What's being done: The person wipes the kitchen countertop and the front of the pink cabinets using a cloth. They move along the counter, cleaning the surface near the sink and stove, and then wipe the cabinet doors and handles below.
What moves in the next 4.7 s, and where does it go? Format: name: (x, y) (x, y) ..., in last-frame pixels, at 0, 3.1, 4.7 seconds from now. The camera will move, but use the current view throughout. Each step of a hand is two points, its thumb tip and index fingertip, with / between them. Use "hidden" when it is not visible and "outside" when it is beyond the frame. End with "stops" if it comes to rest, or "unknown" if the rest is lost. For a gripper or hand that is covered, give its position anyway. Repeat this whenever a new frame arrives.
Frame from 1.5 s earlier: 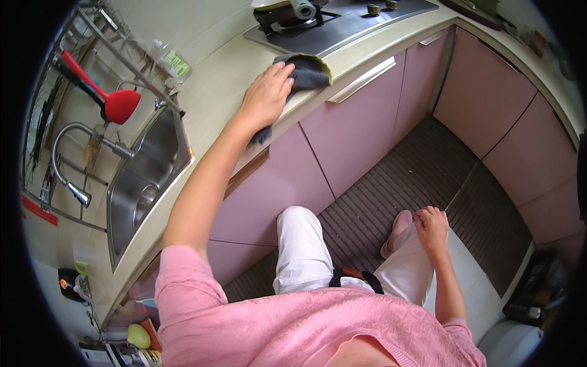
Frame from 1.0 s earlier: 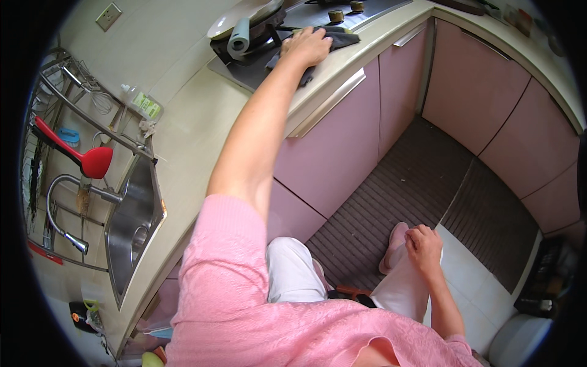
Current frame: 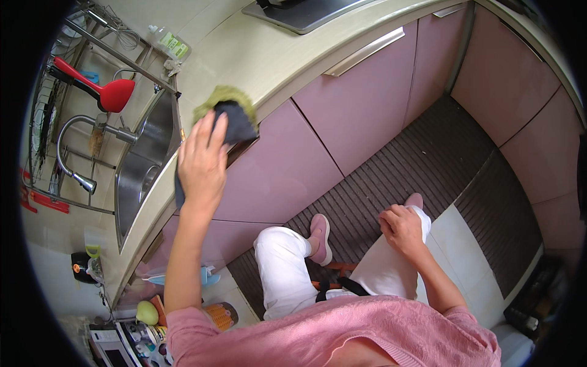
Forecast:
gray and green cleaning cloth: (224, 124) (262, 132) (282, 145)
right hand: (385, 221)/(385, 218) (254, 147)/(245, 143) (274, 143)/(285, 118)

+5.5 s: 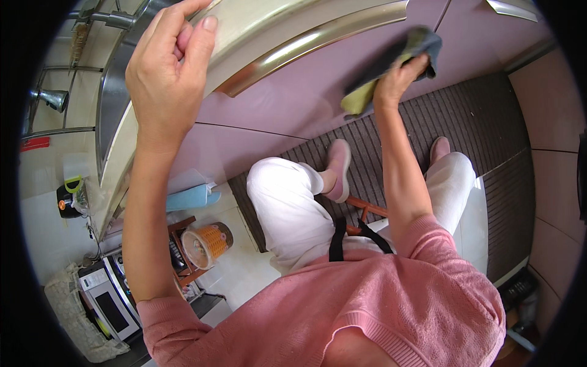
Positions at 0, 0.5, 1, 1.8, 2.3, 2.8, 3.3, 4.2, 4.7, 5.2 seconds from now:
gray and green cleaning cloth: (393, 71) (300, 133) (316, 135) (308, 141) (334, 130) (397, 139) (425, 115) (371, 167) (408, 147) (436, 148)
left hand: (208, 21)/(211, 2) (209, 12)/outside (205, 17)/outside (198, 17)/outside (206, 11)/outside (203, 14)/outside (374, 149)/(370, 115) (304, 139)/(337, 137) (347, 199)/(346, 184) outside
right hand: (391, 50)/(416, 46) (317, 97)/(308, 95) (315, 110)/(312, 111) (322, 110)/(311, 115) (335, 118)/(331, 112) (390, 125)/(381, 113) (411, 125)/(412, 114) (413, 153)/(402, 155) (464, 152)/(451, 138) (439, 134)/(447, 127)

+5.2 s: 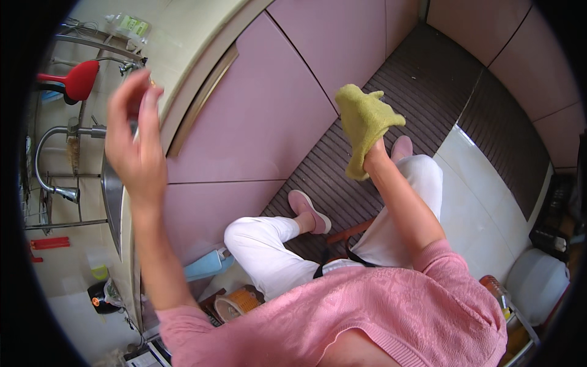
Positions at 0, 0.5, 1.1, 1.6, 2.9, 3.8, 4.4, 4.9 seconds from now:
gray and green cleaning cloth: (365, 124) (289, 47) (232, 104) (260, 79) (250, 74) (282, 112) (296, 94) (259, 81)
left hand: (151, 95)/(147, 72) (190, 55)/(190, 47) (196, 49)/(196, 41) (188, 54)/(187, 51) (191, 52)/(191, 46) (193, 51)/(193, 45) (184, 59)/(187, 48) (178, 57)/(181, 45)
right hand: (361, 112)/(360, 102) (254, 52)/(261, 33) (199, 134)/(193, 113) (231, 89)/(236, 69) (243, 61)/(245, 49) (272, 90)/(288, 76) (305, 82)/(300, 68) (243, 82)/(257, 48)

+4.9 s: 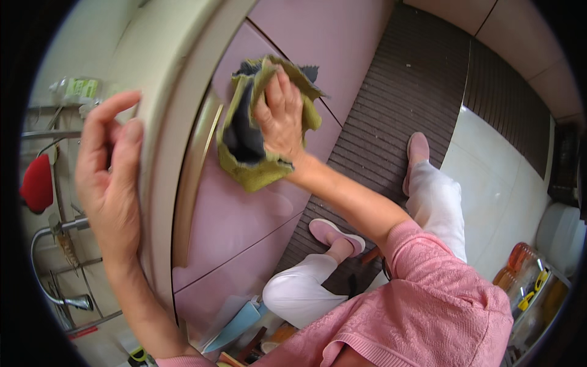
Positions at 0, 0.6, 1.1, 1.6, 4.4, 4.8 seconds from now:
gray and green cleaning cloth: (264, 121) (320, 157) (342, 114) (308, 198) (287, 71) (329, 21)
left hand: (133, 124)/(134, 100) (94, 149)/(94, 120) (96, 149)/(97, 126) (91, 143)/(95, 130) (132, 125)/(130, 114) (125, 139)/(124, 123)
right hand: (241, 126)/(250, 73) (315, 124)/(325, 113) (333, 105)/(342, 94) (316, 151)/(319, 146) (255, 90)/(262, 43) (303, 15)/(314, 2)

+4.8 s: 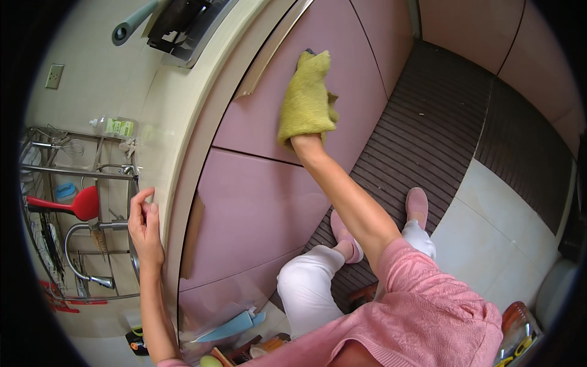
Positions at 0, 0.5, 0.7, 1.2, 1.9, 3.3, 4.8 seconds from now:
gray and green cleaning cloth: (307, 99) (268, 97) (275, 92) (276, 99) (281, 98) outside (385, 64)
left hand: (153, 207)/(152, 194) (160, 211)/(155, 195) (161, 209)/(156, 195) (164, 205)/(158, 192) (162, 202)/(156, 188) (213, 105)/(209, 77) (207, 115)/(177, 72)
right hand: (282, 97)/(294, 80) (246, 97)/(268, 75) (254, 87)/(270, 77) (262, 82)/(276, 70) (274, 68)/(283, 60) (340, 5)/outside (392, 54)/(394, 44)

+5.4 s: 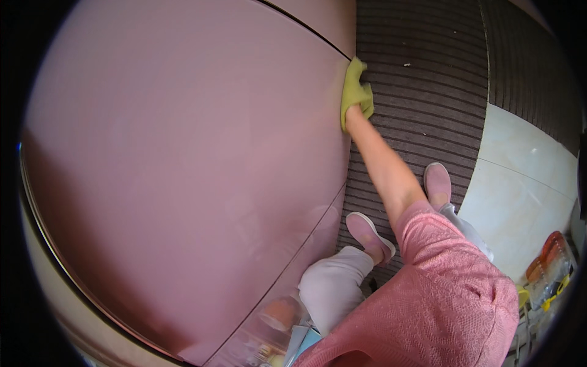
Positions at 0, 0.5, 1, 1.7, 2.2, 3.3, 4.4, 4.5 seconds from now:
gray and green cleaning cloth: (355, 92) (344, 120) (232, 214) (338, 136) (250, 307) (325, 258) (211, 313) (198, 308)
right hand: (336, 75)/(343, 66) (321, 86)/(339, 65) (217, 244)/(189, 210) (318, 96)/(332, 77) (249, 320)/(224, 326) (283, 226)/(285, 236) (173, 313)/(167, 283) (153, 303)/(145, 277)

